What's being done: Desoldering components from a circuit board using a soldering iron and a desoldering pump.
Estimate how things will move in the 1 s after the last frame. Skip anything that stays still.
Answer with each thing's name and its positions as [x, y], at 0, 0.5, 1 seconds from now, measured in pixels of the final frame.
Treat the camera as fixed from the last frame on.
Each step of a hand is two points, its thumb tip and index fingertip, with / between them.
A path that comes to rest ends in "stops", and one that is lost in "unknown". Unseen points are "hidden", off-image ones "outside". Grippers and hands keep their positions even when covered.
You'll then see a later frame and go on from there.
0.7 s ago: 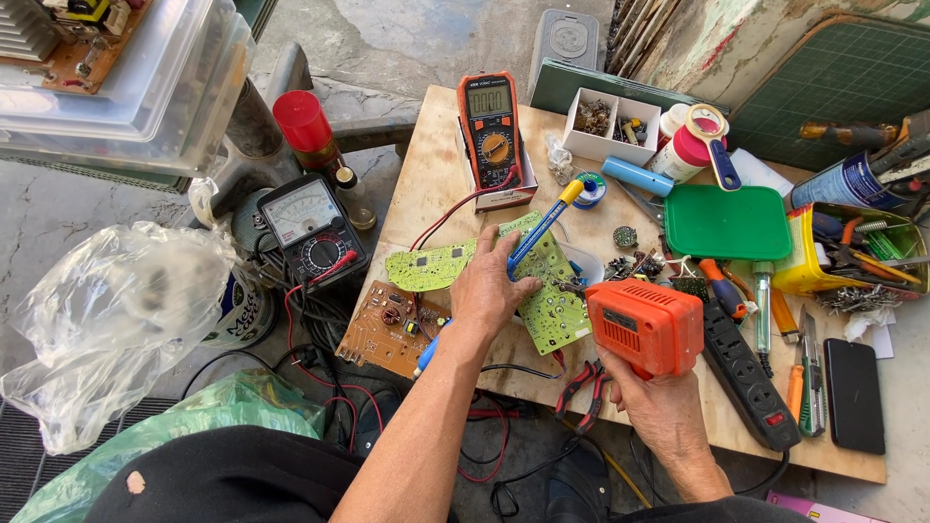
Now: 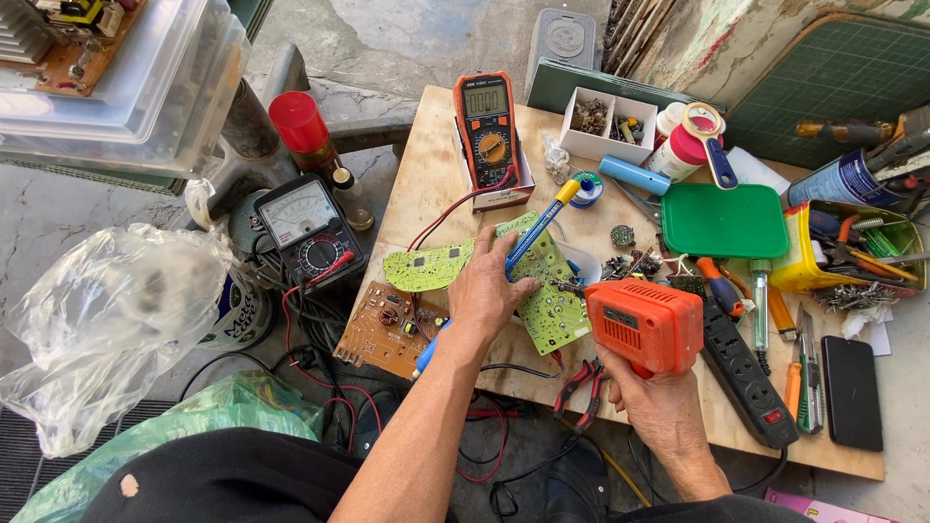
blue desoldering pump with yellow cap: [504, 270] [492, 201] [509, 183]
left hand: [539, 284]/[516, 234] [510, 230]/[504, 227] [545, 143]/[530, 129]

